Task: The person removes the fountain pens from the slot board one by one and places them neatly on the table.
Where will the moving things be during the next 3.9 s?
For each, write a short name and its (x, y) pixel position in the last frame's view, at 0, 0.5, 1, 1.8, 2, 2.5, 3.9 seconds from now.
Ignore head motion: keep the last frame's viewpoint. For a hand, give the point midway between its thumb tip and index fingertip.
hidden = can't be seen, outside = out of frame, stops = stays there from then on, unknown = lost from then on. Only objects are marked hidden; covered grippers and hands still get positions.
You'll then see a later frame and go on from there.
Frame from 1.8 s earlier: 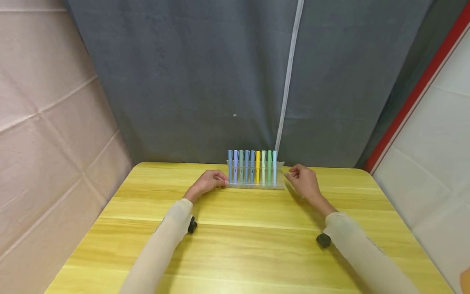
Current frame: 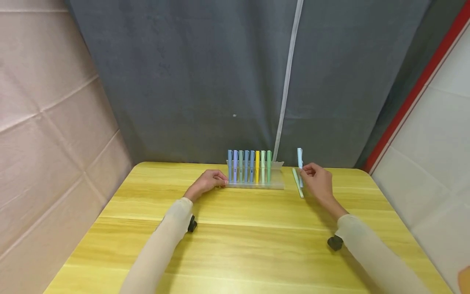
light blue fountain pen: (300, 167) (304, 178) (304, 183) (302, 183) (302, 182) hidden (303, 185)
right hand: (303, 171) (308, 181) (307, 186) (308, 187) (306, 182) (286, 173) (274, 168)

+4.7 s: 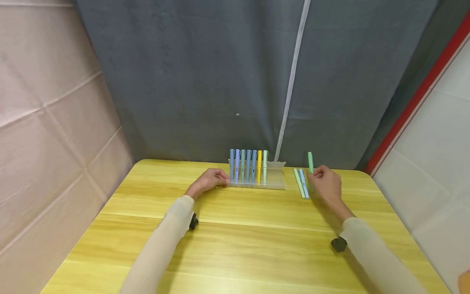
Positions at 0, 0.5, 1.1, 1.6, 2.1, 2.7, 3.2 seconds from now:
green fountain pen: (311, 170) (312, 183) stops
right hand: (314, 176) (315, 187) (312, 187) (312, 187) (311, 180) (287, 173) (269, 172)

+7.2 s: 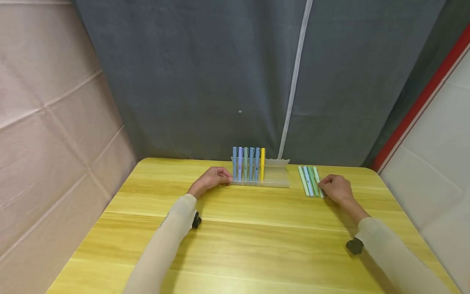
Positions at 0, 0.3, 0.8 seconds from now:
right hand: (323, 186) (323, 183) (309, 171)

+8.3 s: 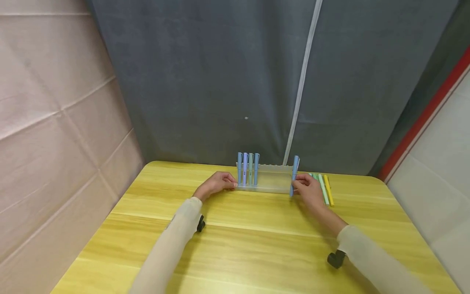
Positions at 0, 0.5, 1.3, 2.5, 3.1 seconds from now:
slate blue fountain pen: hidden (320, 180) (337, 191) (335, 191) hidden

